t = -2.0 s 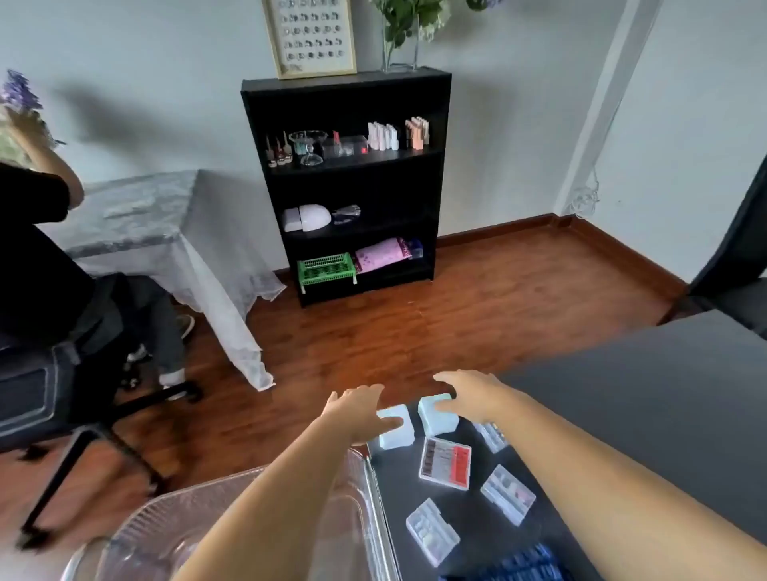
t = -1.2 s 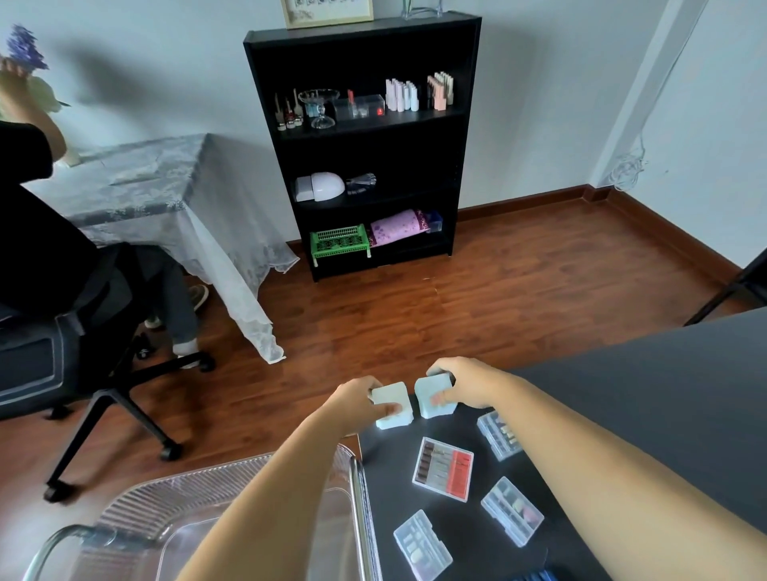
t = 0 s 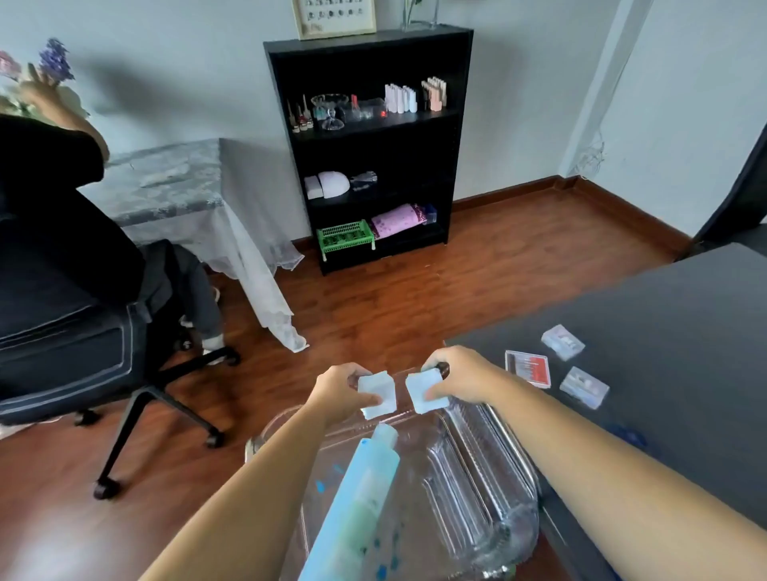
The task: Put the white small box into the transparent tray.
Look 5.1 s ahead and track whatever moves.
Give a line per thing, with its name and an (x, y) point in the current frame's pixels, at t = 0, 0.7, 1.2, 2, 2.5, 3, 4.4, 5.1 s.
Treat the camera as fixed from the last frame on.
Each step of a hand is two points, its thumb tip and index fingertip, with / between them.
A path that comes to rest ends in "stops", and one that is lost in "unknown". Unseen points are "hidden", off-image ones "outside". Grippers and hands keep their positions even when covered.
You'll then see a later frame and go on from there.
small white box: (378, 394) (369, 426) (365, 423) (362, 420) (371, 418) (431, 437) (446, 447) (449, 446)
small white box: (427, 391) (425, 429) (420, 432) (425, 421) (439, 423) stops
left hand: (381, 402)/(371, 380) (375, 438)/(363, 418) (371, 432)/(361, 417) (364, 423)/(354, 410) (376, 422)/(366, 406) (434, 438)/(423, 423) (451, 447)/(425, 444) (448, 446)/(428, 442)
right hand: (423, 397)/(421, 373) (437, 426)/(430, 408) (430, 444)/(410, 408) (439, 427)/(416, 399) (425, 400)/(409, 374) (461, 384)/(454, 354) stops

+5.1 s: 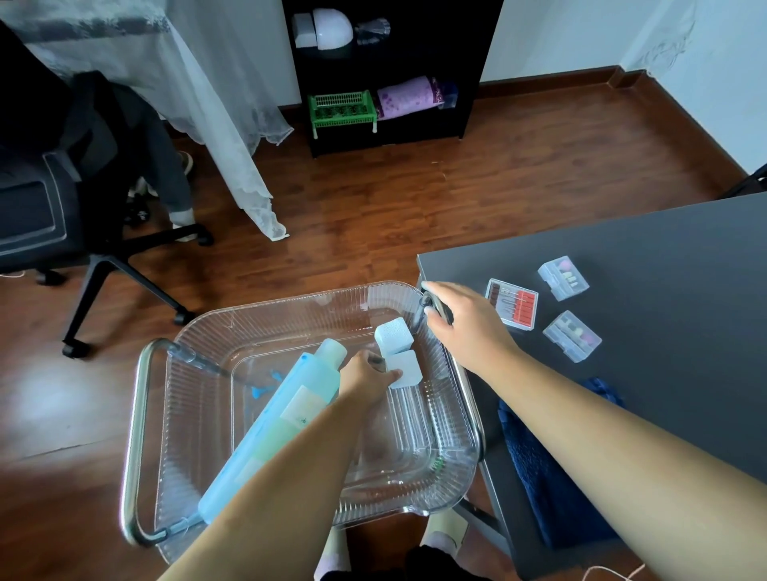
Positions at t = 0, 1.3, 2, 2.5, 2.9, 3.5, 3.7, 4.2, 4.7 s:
flat case with red insert: (512, 304) (517, 306) (399, 266) (323, 370) (336, 410) (337, 404) (333, 401) (387, 432) (411, 455)
small clear plastic case: (572, 335) (570, 332) (478, 282) (388, 378) (396, 403) (396, 409) (395, 407) (407, 405) (407, 405)
left hand: (401, 370)/(381, 362) (507, 327)/(514, 289) (398, 297)/(396, 241) (324, 394)/(322, 340) (334, 428)/(335, 379) (337, 422)/(337, 377) (334, 419)/(333, 370) (391, 451)/(384, 397) (409, 471)/(408, 423)
right hand: (430, 307)/(424, 280) (564, 348)/(576, 327) (475, 301)/(486, 283) (389, 395)/(390, 363) (420, 405)/(400, 386) (416, 406)/(399, 382) (405, 397)/(390, 375) (431, 340)/(436, 286) (436, 339)/(445, 289)

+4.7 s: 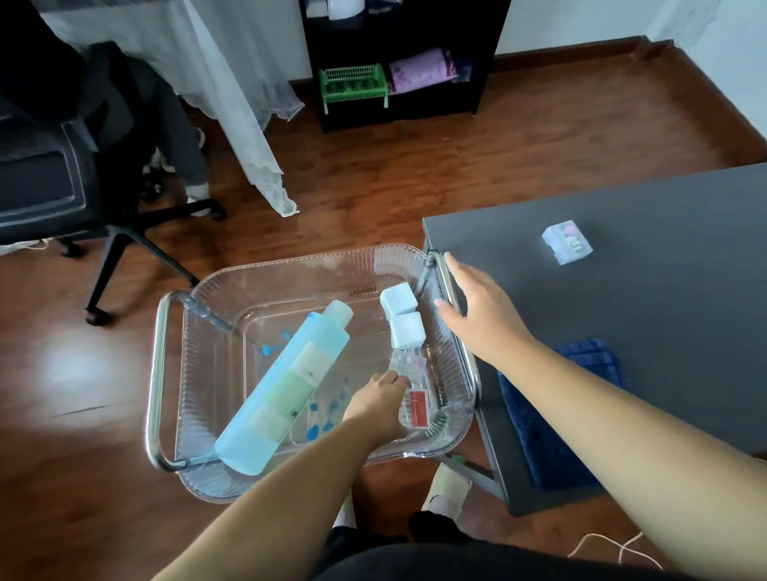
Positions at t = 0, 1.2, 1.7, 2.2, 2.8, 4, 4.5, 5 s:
small clear plastic case: (567, 242) (567, 242) (567, 242) (567, 242) (566, 241) (554, 213) (400, 298) (402, 379)
small clear plastic case: (496, 318) (496, 318) (496, 318) (496, 318) (496, 318) (464, 253) (319, 306) (316, 353)
left hand: (411, 425)/(411, 381) (418, 416)/(396, 363) (413, 414)/(404, 369) (406, 403)/(393, 355) (486, 266)/(489, 236) (461, 273)/(465, 232) (324, 326)/(324, 284) (321, 367)/(320, 334)
right hand: (438, 295)/(448, 248) (439, 294)/(450, 249) (440, 293)/(451, 250) (435, 293)/(449, 251) (581, 234)/(581, 217) (556, 232)/(568, 208) (398, 320)/(394, 279) (418, 386)/(400, 357)

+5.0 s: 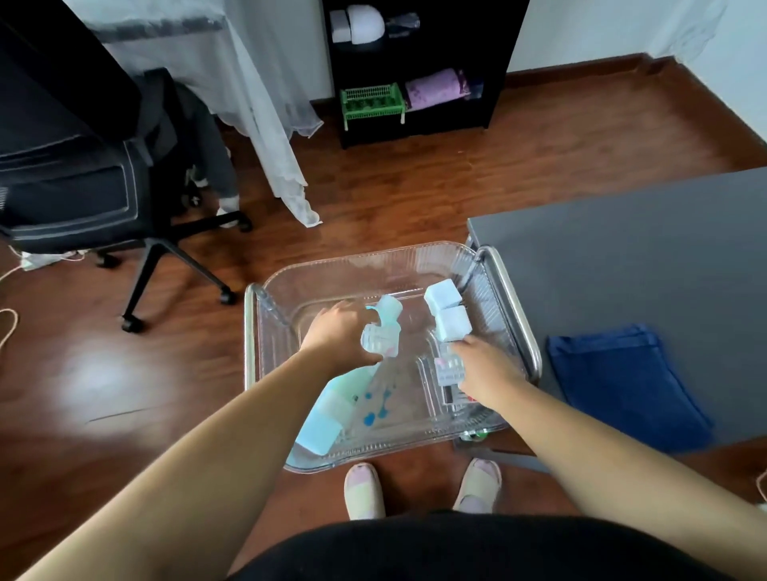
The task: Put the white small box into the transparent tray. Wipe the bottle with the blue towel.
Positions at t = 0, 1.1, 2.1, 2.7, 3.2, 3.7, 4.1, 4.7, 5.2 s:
small clear plastic case: (449, 369) (465, 376) stops
small clear plastic case: (380, 340) (420, 336) (460, 354) stops
light blue plastic bottle: (342, 393) (342, 393) (342, 393) (342, 393) (342, 393) (342, 393) (342, 393) (351, 376) (353, 343)
left hand: (385, 353)/(381, 324) (423, 349)/(418, 313) (460, 392)/(440, 339) (467, 396)/(437, 350) (462, 381)/(444, 344) (464, 384)/(451, 335) (409, 344)/(391, 297) (376, 352)/(349, 329) (375, 325)/(342, 296)
right hand: (470, 373)/(450, 347) (478, 292)/(481, 250) (498, 307)/(494, 262) (501, 308)/(494, 265) (501, 308)/(493, 265) (501, 308)/(492, 267) (458, 291)/(450, 251) (380, 328)/(391, 335) (357, 298)/(372, 282)

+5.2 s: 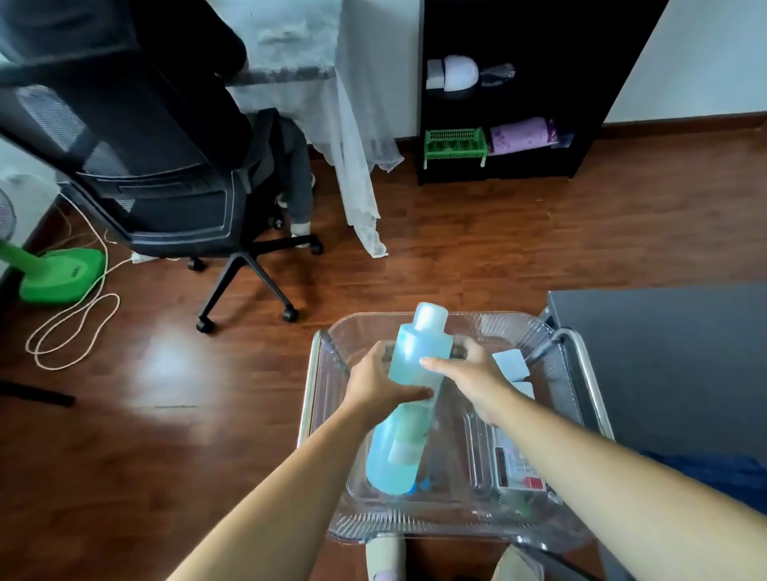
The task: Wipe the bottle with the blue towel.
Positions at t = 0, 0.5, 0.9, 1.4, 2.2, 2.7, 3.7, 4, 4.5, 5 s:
light blue plastic bottle: (407, 405) (413, 388) (411, 396) (411, 396) (411, 396) (411, 396) (411, 396) (411, 396) (408, 393) (403, 392)
dark blue towel: (713, 477) (713, 477) (713, 477) (713, 477) (713, 477) outside (478, 441) (450, 412) (440, 394) (420, 403)
left hand: (434, 393)/(404, 353) (434, 410)/(393, 363) (422, 432)/(385, 355) (503, 416)/(510, 299) (694, 538)/(674, 455) (743, 509)/(725, 482) (425, 442)/(406, 432) (442, 410)/(402, 358) (424, 366)/(408, 330) (418, 364)/(408, 324)
right hand: (419, 360)/(436, 343) (414, 408)/(426, 345) (421, 411)/(434, 340) (551, 415)/(590, 341) (729, 565)/(750, 487) (751, 511)/(735, 452) (516, 399)/(497, 410) (491, 357)/(454, 365) (451, 357)/(484, 336) (439, 371)/(415, 332)

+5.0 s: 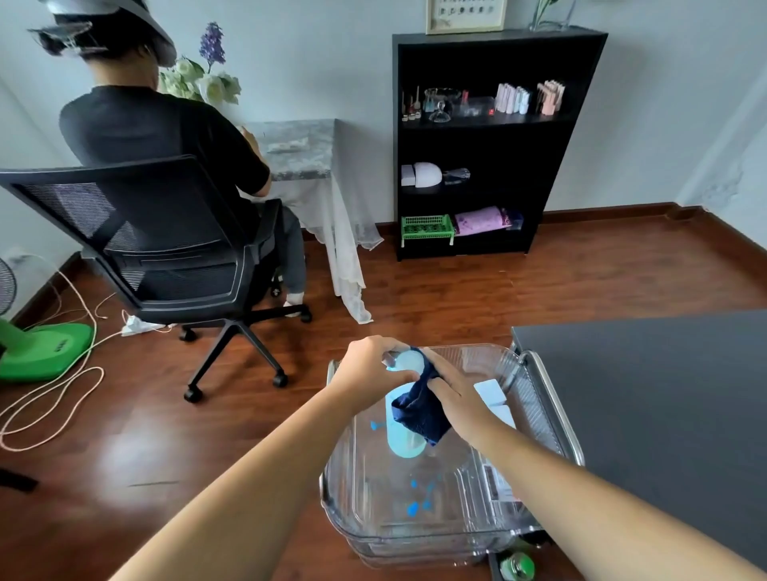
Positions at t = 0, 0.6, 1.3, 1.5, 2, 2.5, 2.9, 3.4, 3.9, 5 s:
dark blue towel: (421, 404) (424, 396) (429, 399) (427, 399) (426, 394) (420, 392) (422, 387) (415, 387) (430, 398) (411, 398)
left hand: (418, 369)/(408, 343) (412, 365)/(406, 340) (414, 370)/(407, 342) (414, 372)/(406, 343) (425, 370)/(409, 348) (418, 374)/(412, 343) (422, 364)/(403, 342) (410, 369)/(399, 342) (407, 377)/(402, 343) (408, 373)/(393, 350)
right hand: (433, 380)/(413, 350) (424, 376)/(450, 390) (428, 377)/(446, 386) (425, 379)/(432, 355) (396, 402)/(412, 347) (391, 406)/(412, 349) (394, 404)/(408, 340) (387, 406)/(407, 343) (403, 412)/(395, 343) (386, 414)/(404, 342)

